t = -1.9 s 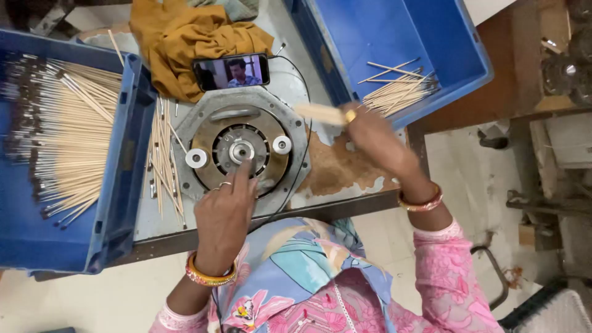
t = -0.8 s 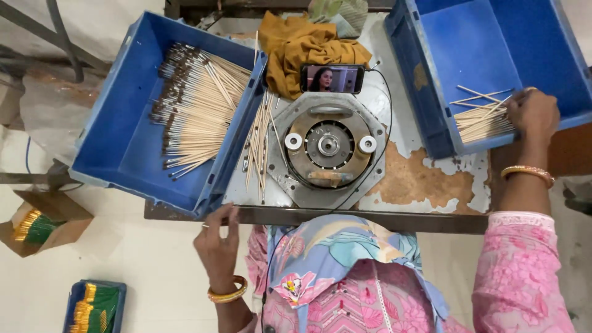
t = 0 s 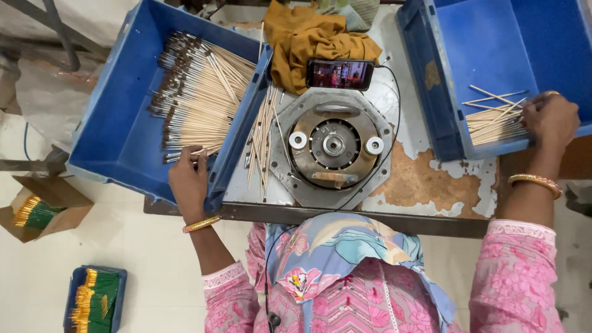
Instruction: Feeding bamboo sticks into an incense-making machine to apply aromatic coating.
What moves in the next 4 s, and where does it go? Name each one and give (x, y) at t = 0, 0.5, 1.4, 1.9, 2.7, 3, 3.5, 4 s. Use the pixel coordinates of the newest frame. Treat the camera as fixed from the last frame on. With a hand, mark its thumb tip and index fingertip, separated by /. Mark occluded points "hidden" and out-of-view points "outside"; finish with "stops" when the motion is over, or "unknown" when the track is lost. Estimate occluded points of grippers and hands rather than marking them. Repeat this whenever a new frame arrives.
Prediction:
small bunch of dark-tipped wooden sticks: (498, 129) (498, 128) (498, 128) (499, 125) (499, 124) (500, 123) (513, 125) (488, 129)
left hand: (205, 152)/(199, 149) (205, 150)/(200, 146) (205, 150)/(200, 148) (204, 151)/(199, 149) (202, 153)/(196, 150) (204, 152)/(198, 150) (201, 156)/(196, 154) (182, 167)/(177, 147)
right hand: (531, 107)/(533, 106) (527, 107)/(534, 105) (528, 107)/(532, 102) (530, 105)/(534, 101) (530, 104)/(532, 99) (537, 105)/(536, 100) (546, 103)/(546, 110) (515, 128)/(502, 122)

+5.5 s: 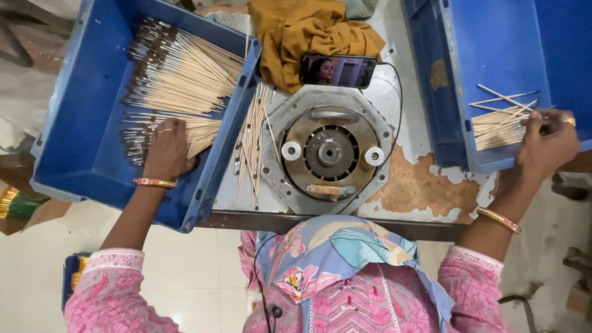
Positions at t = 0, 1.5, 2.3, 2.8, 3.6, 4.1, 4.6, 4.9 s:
thick bundle of dark-tipped wooden sticks: (185, 137) (177, 161) (295, 211) (295, 211) (278, 217) (288, 206) (277, 218) (270, 192)
thin bunch of wooden sticks: hidden hidden hidden hidden (339, 159) (309, 193) (334, 160) (412, 145)
left hand: (191, 154)/(186, 120) (193, 159)/(185, 151) (305, 199)/(305, 181) (310, 207)/(308, 184) (282, 199)/(283, 188) (302, 206)/(297, 186) (284, 208)/(281, 194) (279, 181)/(273, 160)
right hand: (536, 122)/(537, 121) (451, 130)/(476, 121) (279, 179)/(275, 166) (298, 184)/(298, 163) (338, 158)/(338, 156) (318, 196)/(322, 189) (341, 160)/(339, 154) (388, 148)/(387, 147)

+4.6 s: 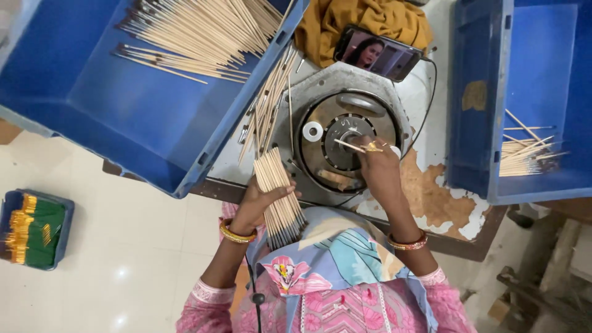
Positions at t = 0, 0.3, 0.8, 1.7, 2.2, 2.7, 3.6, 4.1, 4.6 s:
thick bundle of dark-tipped wooden sticks: (279, 198) (277, 169) (284, 134) (286, 191) (299, 192) (280, 193) (289, 191) (307, 183) (288, 198)
thin bunch of wooden sticks: (352, 147) (440, 148) (403, 166) (394, 143) (351, 178) (361, 139) (365, 138) (329, 180) (353, 145)
left hand: (289, 189)/(286, 173) (290, 160)/(285, 135) (301, 133)/(311, 105) (295, 179)/(293, 167) (315, 188)/(309, 167) (282, 175)/(284, 167) (291, 170)/(292, 159) (321, 190)/(316, 165) (296, 185)/(291, 170)
right hand: (360, 149)/(359, 142) (415, 146)/(411, 145) (391, 173)/(400, 180) (388, 154)/(389, 140) (368, 177)/(365, 170) (369, 151)/(369, 139) (378, 153)/(377, 141) (354, 179)/(348, 166) (366, 152)/(364, 140)

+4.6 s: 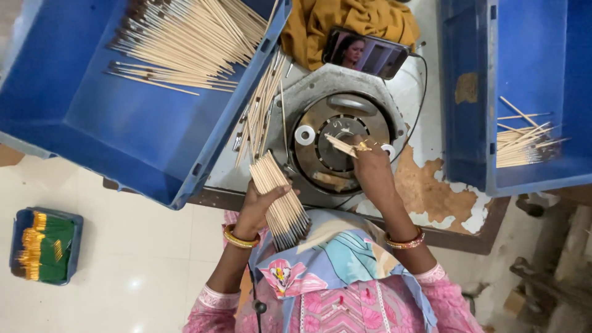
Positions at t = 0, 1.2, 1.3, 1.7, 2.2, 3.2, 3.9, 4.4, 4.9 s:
thick bundle of dark-tipped wooden sticks: (279, 201) (289, 189) (289, 192) (281, 199) (288, 189) (278, 195) (286, 203) (291, 191) (283, 199)
thin bunch of wooden sticks: (342, 146) (335, 176) (387, 159) (344, 147) (345, 137) (338, 139) (339, 144) (315, 181) (337, 143)
left hand: (286, 187)/(282, 173) (307, 192)/(306, 173) (304, 186)/(302, 174) (292, 187)/(288, 173) (306, 182)/(304, 173) (283, 183)/(282, 170) (291, 179)/(288, 168) (311, 194)/(311, 178) (291, 188)/(287, 172)
right hand: (355, 152)/(353, 141) (352, 182)/(348, 169) (368, 167)/(365, 155) (357, 154)/(352, 141) (366, 162)/(367, 139) (359, 153)/(356, 137) (367, 156)/(365, 139) (341, 185)/(339, 174) (356, 155)/(355, 136)

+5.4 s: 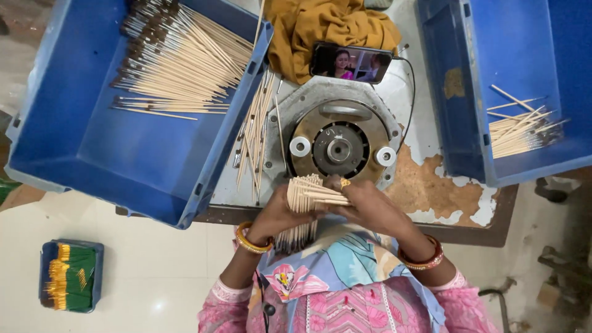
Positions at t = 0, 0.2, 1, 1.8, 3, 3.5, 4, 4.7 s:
thick bundle of dark-tipped wooden sticks: (301, 209) (301, 209) (284, 211) (281, 204) (284, 198) (280, 204) (283, 208) (281, 200)
thin bunch of wooden sticks: (324, 194) (327, 199) (324, 175) (337, 154) (392, 170) (335, 153) (332, 152) (373, 159)
left hand: (314, 216)/(319, 192) (319, 213)/(321, 188) (300, 207)/(298, 191) (292, 197)/(288, 182) (300, 189)/(299, 178) (291, 197)/(286, 183) (280, 185)/(281, 177) (295, 191)/(293, 180)
right hand: (331, 208)/(328, 188) (341, 206)/(342, 194) (331, 185)/(330, 177) (347, 165)/(342, 149) (359, 182)/(354, 167) (346, 167)/(341, 151) (355, 159)/(355, 143) (365, 174)/(358, 156)

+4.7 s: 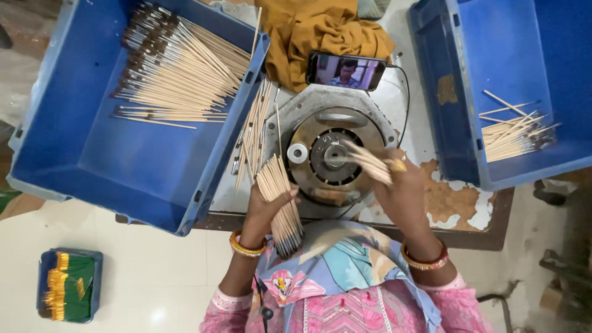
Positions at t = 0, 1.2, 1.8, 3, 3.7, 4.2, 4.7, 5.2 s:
thick bundle of dark-tipped wooden sticks: (280, 205) (275, 215) (272, 225) (288, 209) (290, 214) (282, 212) (286, 210) (282, 213)
thin bunch of wooden sticks: (369, 163) (330, 157) (280, 207) (322, 199) (330, 181) (331, 160) (337, 185) (332, 158)
left hand: (294, 196)/(292, 186) (276, 197)/(275, 191) (285, 219)/(282, 199) (306, 209)/(301, 187) (303, 213)/(301, 195) (284, 198)/(285, 189) (302, 204)/(301, 194) (292, 204)/(288, 189)
right hand: (362, 178)/(354, 160) (353, 168)/(349, 151) (300, 205)/(295, 192) (344, 201)/(338, 186) (335, 188)/(335, 176) (348, 167)/(345, 146) (341, 190)/(340, 177) (344, 166)/(343, 149)

